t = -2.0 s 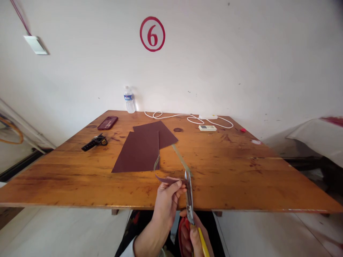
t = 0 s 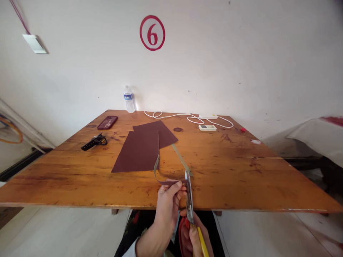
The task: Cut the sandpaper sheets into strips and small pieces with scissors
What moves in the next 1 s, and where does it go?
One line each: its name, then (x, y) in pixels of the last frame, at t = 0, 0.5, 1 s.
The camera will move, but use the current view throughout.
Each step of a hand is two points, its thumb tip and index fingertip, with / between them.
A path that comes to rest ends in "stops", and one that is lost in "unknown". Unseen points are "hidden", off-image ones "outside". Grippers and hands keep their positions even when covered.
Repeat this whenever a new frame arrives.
scissors with red and yellow handles: (190, 214) (192, 214) (201, 213)
curled maroon sandpaper strip: (158, 178) (152, 176) (160, 172)
left hand: (184, 182)/(179, 183) (178, 178)/(174, 180) (182, 181)/(179, 185)
right hand: (191, 224)/(179, 217) (195, 222)/(179, 217) (208, 220)/(192, 210)

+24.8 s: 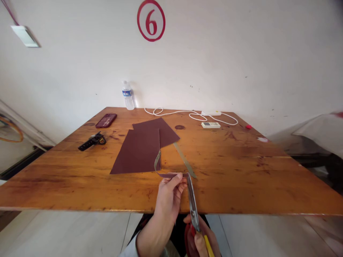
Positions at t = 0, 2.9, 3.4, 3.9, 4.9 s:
curled maroon sandpaper strip: (159, 173) (157, 166) (159, 165) (160, 164) (160, 162)

